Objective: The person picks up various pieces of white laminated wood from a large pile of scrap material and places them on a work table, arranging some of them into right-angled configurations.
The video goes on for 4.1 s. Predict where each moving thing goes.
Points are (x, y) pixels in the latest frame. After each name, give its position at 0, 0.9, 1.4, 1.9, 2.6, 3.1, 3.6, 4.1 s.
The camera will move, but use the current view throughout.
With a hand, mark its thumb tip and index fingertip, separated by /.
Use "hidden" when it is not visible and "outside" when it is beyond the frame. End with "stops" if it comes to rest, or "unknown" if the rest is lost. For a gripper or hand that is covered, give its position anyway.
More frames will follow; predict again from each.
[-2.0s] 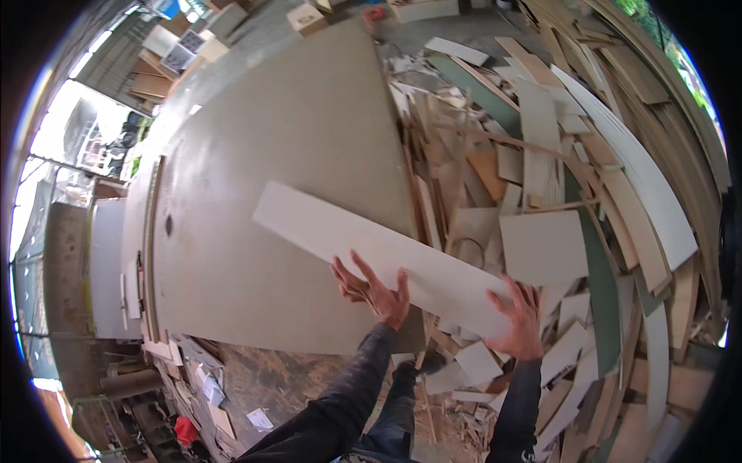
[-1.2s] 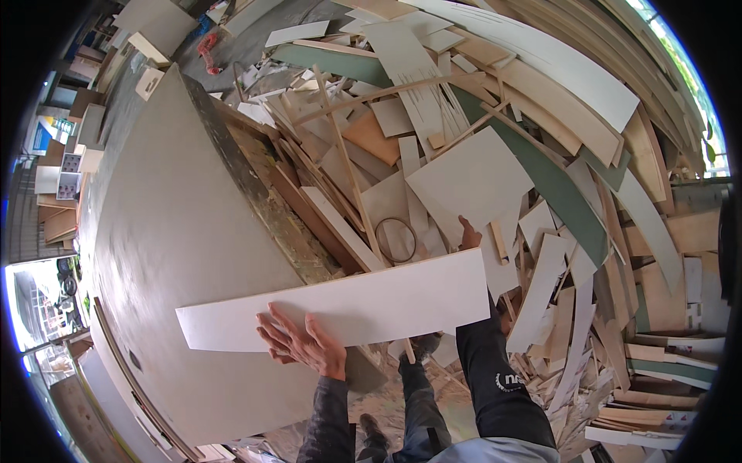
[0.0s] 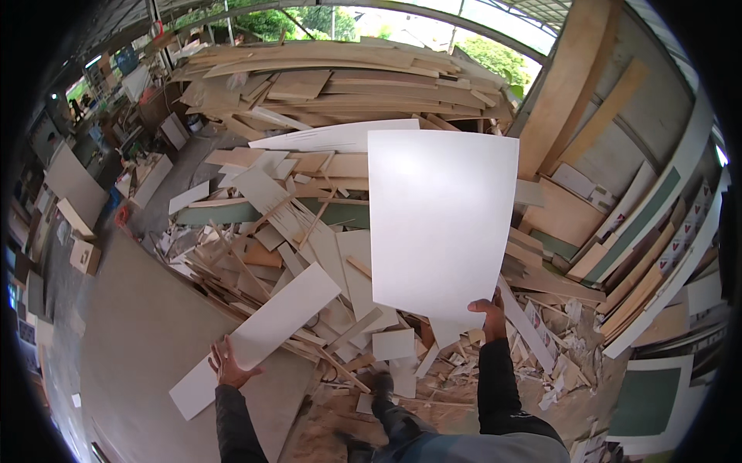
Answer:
long white laminated plank: (261, 336) outside outside outside outside outside outside outside
wide white rectangular panel: (441, 222) (289, 424) outside outside outside outside outside outside
left hand: (262, 370)/(224, 337) outside/(232, 453) outside outside outside outside outside outside
right hand: (473, 306)/(480, 287) (380, 462)/(377, 447) outside outside outside outside outside outside

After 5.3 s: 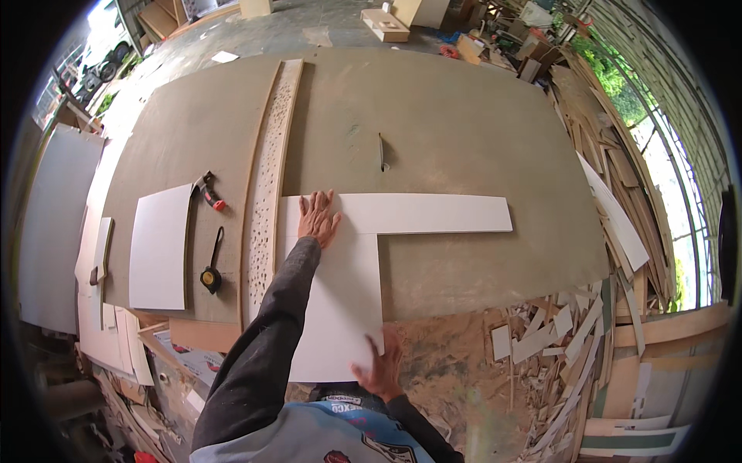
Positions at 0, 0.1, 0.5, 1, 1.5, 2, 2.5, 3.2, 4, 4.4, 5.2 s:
long white laminated plank: (398, 213) (398, 212) (397, 209) (395, 192) (397, 181) (397, 169) (400, 155) (441, 150) stops
wide white rectangular panel: (336, 308) (337, 307) (341, 304) (336, 279) (336, 263) (335, 249) (335, 232) (335, 250) (329, 307) (335, 274) (335, 274)
short white laminated offcut: hidden hidden hidden hidden hidden hidden hidden (344, 166) (334, 233) (379, 245) (436, 266)
left hand: (340, 214)/(331, 190) (339, 214)/(330, 190) (339, 210)/(328, 188) (340, 190)/(329, 171) (339, 179)/(328, 161) (339, 166)/(328, 149) (338, 153)/(329, 136) (337, 167)/(327, 149) (324, 250)/(331, 238) (369, 247)/(367, 235) (453, 260)/(435, 239)
right hand: (355, 360)/(372, 335) (346, 378)/(350, 347) (338, 381)/(344, 351) (338, 360)/(339, 335) (337, 345)/(336, 323) (336, 331)/(334, 306) (335, 311)/(333, 285) (334, 328)/(334, 303) (353, 357)/(350, 340) (414, 353)/(413, 343) (501, 234)/(501, 228)

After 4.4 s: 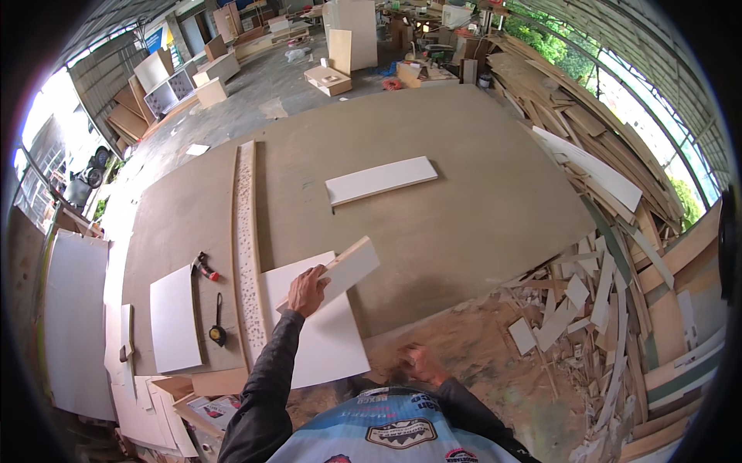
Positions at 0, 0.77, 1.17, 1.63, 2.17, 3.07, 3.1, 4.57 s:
long white laminated plank: (381, 179) (381, 179) (375, 181) (439, 186) (554, 200) (586, 243) (583, 239) hidden
wide white rectangular panel: (315, 324) (315, 324) (315, 324) (315, 324) (315, 324) (315, 324) (315, 324) (294, 333)
short white laminated offcut: (334, 277) (399, 282) (399, 278) (404, 278) (500, 221) hidden hidden hidden
left hand: (326, 281)/(322, 271) (413, 272)/(392, 259) (428, 282)/(392, 257) (425, 292)/(402, 259) (494, 215)/(491, 215) (540, 255)/(532, 245) (533, 255)/(525, 248) (312, 388)/(298, 384)
right hand: (398, 363)/(394, 355) (450, 233)/(450, 227) (398, 199)/(389, 167) (446, 222)/(461, 193) (556, 238)/(541, 232) (571, 267)/(572, 269) (570, 264)/(571, 267) (514, 305)/(514, 305)

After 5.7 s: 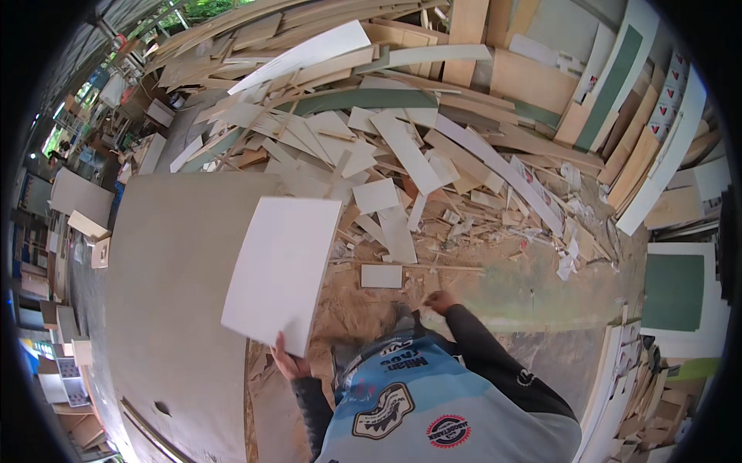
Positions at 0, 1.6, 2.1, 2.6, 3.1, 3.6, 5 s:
long white laminated plank: (406, 150) (406, 129) (421, 154) stops
wide white rectangular panel: (282, 272) (264, 179) (262, 173) (264, 168) (261, 202) (248, 222) (250, 198)
large notched white sheet: hidden (353, 144) (359, 132) (371, 117) stops
left hand: (278, 336)/(275, 326) (254, 177)/(246, 183) (255, 174)/(247, 182) (258, 171)/(251, 179) (244, 193)/(235, 197) (225, 210)/(219, 213) (236, 189)/(232, 191)
right hand: (423, 307)/(425, 305) (424, 181)/(423, 180) (394, 149)/(395, 150) (420, 149)/(423, 147) (377, 197)/(376, 192) (349, 206)/(355, 200) (471, 246)/(474, 250)

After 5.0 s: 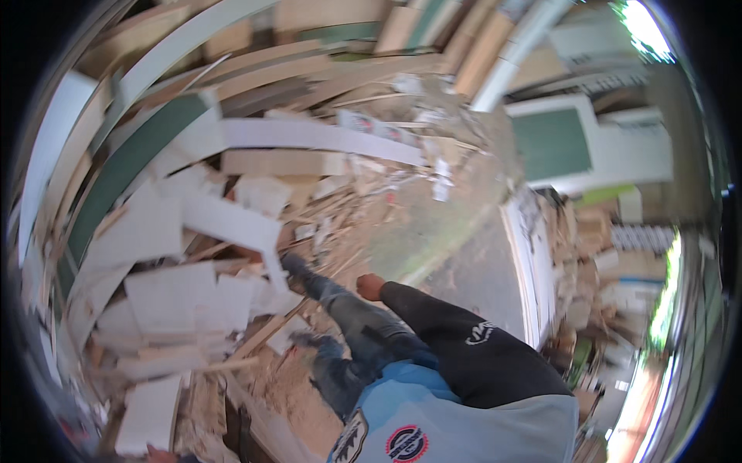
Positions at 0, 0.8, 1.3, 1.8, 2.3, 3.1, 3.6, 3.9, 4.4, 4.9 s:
wide white rectangular panel: (148, 417) hidden hidden (360, 323) (505, 317) (523, 306) (534, 241) (537, 208) (533, 175) (534, 165)
left hand: (148, 444)/(145, 445) (205, 350)/(199, 341) (169, 350)/(167, 339) (334, 370)/(327, 363) (494, 321)/(490, 322) (548, 205)/(545, 207) (553, 154)/(551, 156) (543, 123)/(540, 124) (513, 60)/(512, 60) (496, 48)/(491, 47)
right hand: (357, 292)/(361, 291) (382, 383)/(383, 383) (413, 356)/(412, 359) (442, 368)/(437, 367) (505, 337)/(496, 330) (525, 307)/(520, 307) (522, 267)/(519, 271) (539, 219)/(538, 221) (539, 186)/(538, 190) (542, 159)/(542, 164)

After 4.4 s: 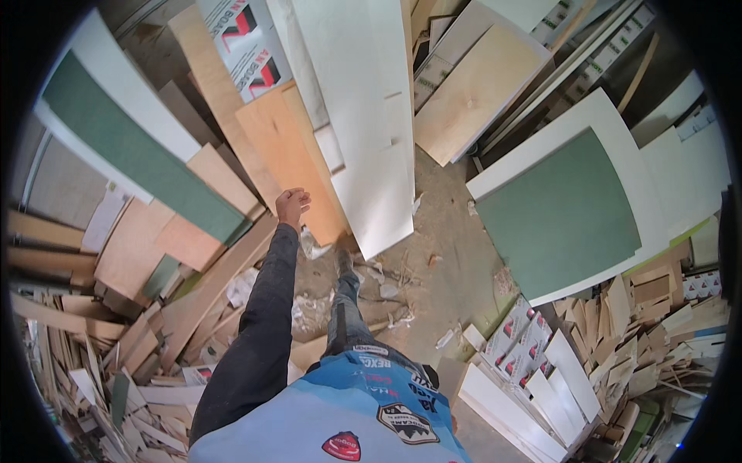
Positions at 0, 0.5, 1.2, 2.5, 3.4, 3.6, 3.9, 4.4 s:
wide white rectangular panel: (448, 380) (443, 367) (436, 347) (469, 365) (493, 350) (502, 349) (494, 341) (459, 326)
narrow white board: (330, 150) (329, 159) (320, 170) hidden hidden hidden hidden hidden
left hand: (303, 193)/(305, 191) (321, 143)/(312, 148) (292, 159)/(288, 161) (499, 211)/(494, 210) (554, 236)/(550, 234) (572, 249)/(569, 247) (575, 292)/(573, 290) (550, 331)/(550, 328)
right hand: (440, 411)/(445, 412) (429, 386)/(434, 389) (411, 376)/(418, 380) (445, 362)/(439, 368) (484, 335)/(474, 341) (496, 328)/(487, 332) (495, 309)/(486, 310) (472, 288)/(458, 288)

